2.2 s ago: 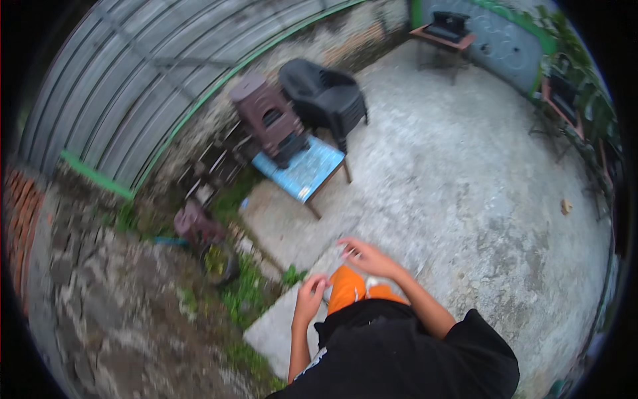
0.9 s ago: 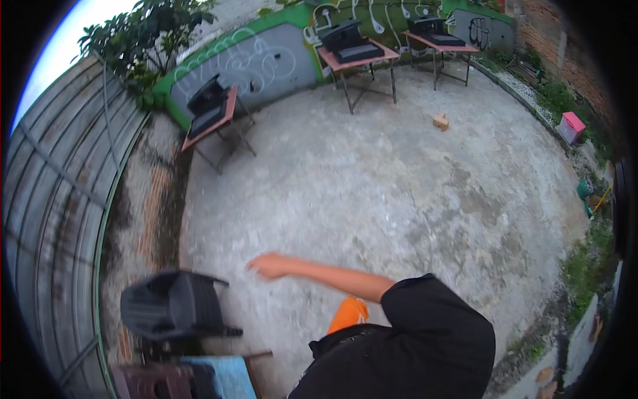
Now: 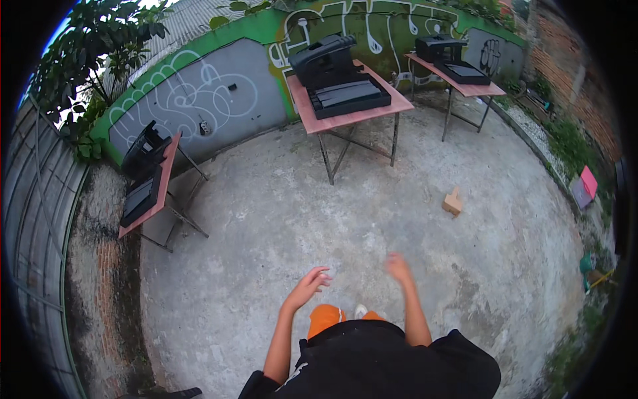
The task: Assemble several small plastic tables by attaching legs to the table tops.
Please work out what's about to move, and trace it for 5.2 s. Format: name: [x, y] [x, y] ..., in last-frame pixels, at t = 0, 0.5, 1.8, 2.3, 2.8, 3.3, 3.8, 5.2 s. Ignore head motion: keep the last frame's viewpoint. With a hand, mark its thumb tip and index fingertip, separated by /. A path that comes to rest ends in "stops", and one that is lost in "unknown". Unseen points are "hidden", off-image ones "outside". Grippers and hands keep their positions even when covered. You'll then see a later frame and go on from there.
dark gray woven plastic table leg: hidden hidden [364, 111] [355, 90] [327, 91] [325, 94] [327, 82] [336, 75]
left hand: [325, 280]/[330, 277] [288, 233]/[287, 232] [328, 99]/[332, 98] [320, 100]/[336, 95] [325, 101]/[334, 100] [322, 98]/[329, 98] [311, 86]/[331, 81] [312, 90]/[330, 78]
right hand: [386, 264]/[387, 256] [358, 207]/[360, 204] [353, 108]/[373, 116] [336, 98]/[353, 99] [320, 94]/[339, 89] [315, 97]/[330, 92] [311, 91]/[329, 81] [321, 79]/[340, 80]

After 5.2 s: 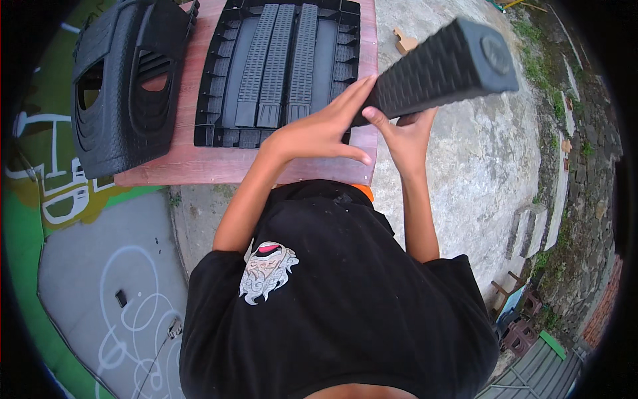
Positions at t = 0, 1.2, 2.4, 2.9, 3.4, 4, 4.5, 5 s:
dark gray woven plastic table leg: [429, 78] [489, 155] [346, 111] [323, 108] [331, 143] [382, 146] [360, 144] [360, 144]
dark gray woven plastic table leg: [303, 62] [303, 62] [303, 62] [303, 62] [303, 62] [303, 62] [303, 62] [313, 26]
left hand: [369, 153]/[375, 82] [281, 148]/[284, 140] [277, 166]/[283, 153] [276, 158]/[280, 149] [306, 158]/[301, 134] [373, 169]/[368, 129] [316, 118]/[290, 99] [301, 84]/[270, 63]
right hand: [366, 109]/[418, 75] [469, 202]/[530, 173] [387, 148]/[383, 82] [376, 133]/[373, 75] [386, 166]/[393, 113] [415, 209]/[411, 121] [468, 143]/[475, 109] [397, 17]/[388, 9]

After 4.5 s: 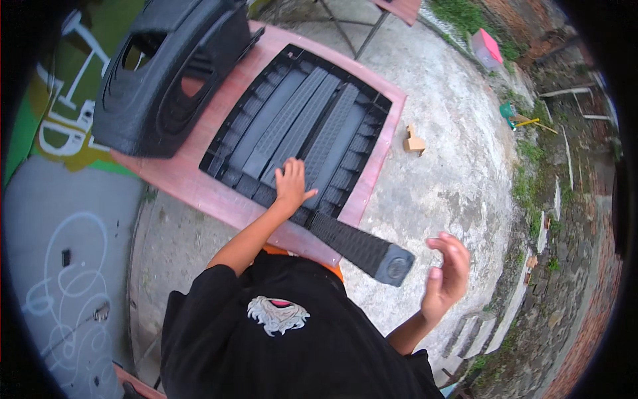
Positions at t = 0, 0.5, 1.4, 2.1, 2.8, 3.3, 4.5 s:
dark gray woven plastic table leg: [327, 135] [347, 111] [500, 119] [425, 68] [415, 71] [390, 75] [402, 54]
left hand: [312, 190]/[297, 164] [317, 162]/[300, 130] [478, 287]/[503, 271] [410, 154]/[404, 128] [415, 100]/[400, 68] [391, 107]/[381, 85] [405, 95]/[390, 70]
right hand: [434, 267]/[450, 244] [421, 137]/[417, 124] [555, 136]/[567, 106] [427, 77]/[425, 49] [416, 88]/[414, 63] [412, 92]/[410, 54] [417, 74]/[408, 48]

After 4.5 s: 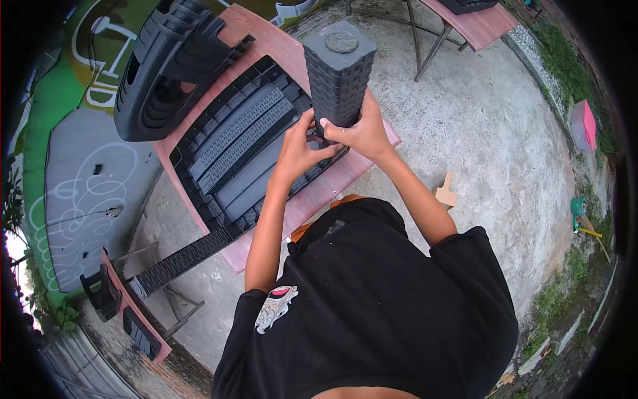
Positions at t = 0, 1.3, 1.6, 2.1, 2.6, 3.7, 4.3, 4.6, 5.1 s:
dark gray woven plastic table leg: [338, 88] [334, 127] stops
dark gray woven plastic table leg: [235, 133] [235, 133] [231, 138] [140, 110] [98, 168] outside [242, 14] [238, 13] [221, 29]
left hand: [337, 147]/[325, 109] [280, 124]/[260, 100] [270, 123]/[263, 107] [110, 135]/[110, 126] unknown
right hand: [325, 126]/[334, 81] [410, 183]/[400, 140] [445, 131]/[436, 113] [416, 4]/outside outside outside [252, 38]/[233, 29] [248, 36]/[227, 26] [238, 45]/[216, 36]

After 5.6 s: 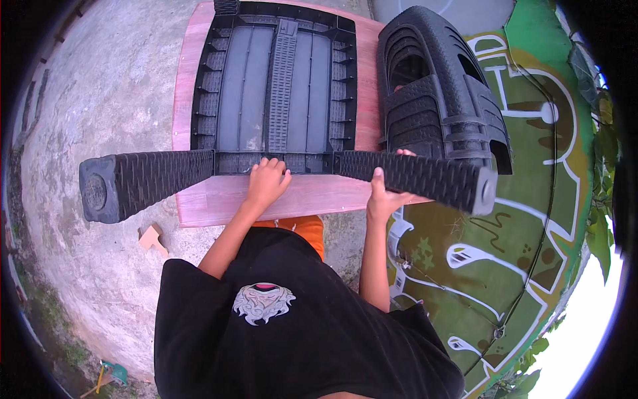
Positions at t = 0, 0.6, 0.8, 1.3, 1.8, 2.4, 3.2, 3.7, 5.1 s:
dark gray woven plastic table leg: [414, 177] [420, 187] [411, 197] [432, 171] [436, 183] [440, 184] [412, 177] [423, 165] [404, 168]
dark gray woven plastic table leg: [280, 87] [280, 87] [280, 87] [280, 87] [280, 87] [280, 87] [280, 87] [280, 87] outside
left hand: [288, 173]/[281, 172] [323, 169]/[322, 156] [383, 149]/[398, 130] [452, 135]/[439, 153] [452, 149]/[451, 157] [456, 153]/[444, 166] [433, 141]/[438, 147] [430, 139]/[435, 147] [285, 116]/[260, 99]
right hand: [378, 167]/[414, 160] [395, 179]/[422, 171] [365, 176]/[398, 164] [373, 167]/[408, 163] unknown

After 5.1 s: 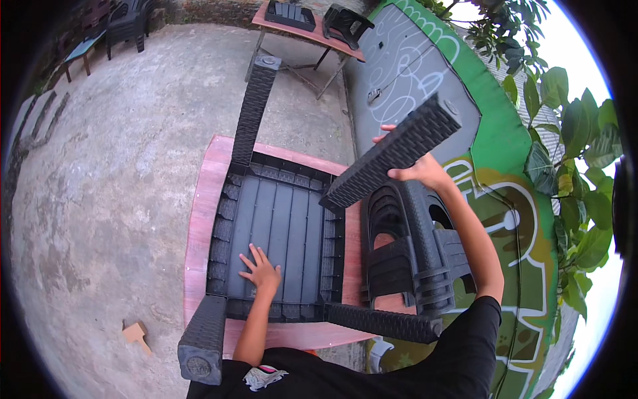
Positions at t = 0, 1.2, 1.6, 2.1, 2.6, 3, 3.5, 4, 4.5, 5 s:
dark gray woven plastic table leg: [391, 155] [377, 148] [375, 144] [385, 147] [375, 146] [372, 146] [372, 146] [369, 152] [377, 155] [374, 158]
left hand: [282, 266]/[261, 247] [316, 192]/[308, 174] [383, 134]/[376, 106] [419, 151]/[407, 120] [406, 144]/[391, 115] [402, 144]/[390, 118] [399, 142]/[386, 117] [397, 152]/[383, 127] [398, 151]/[388, 128] [397, 154]/[388, 131]
right hand: [389, 179]/[380, 134] [371, 149]/[391, 145] [366, 147]/[391, 144] [381, 151]/[404, 151] [367, 148]/[390, 146] [364, 148]/[388, 147] [416, 115]/[424, 106] [385, 98]/[385, 97] [388, 89]/[393, 91] [398, 100]/[397, 96]

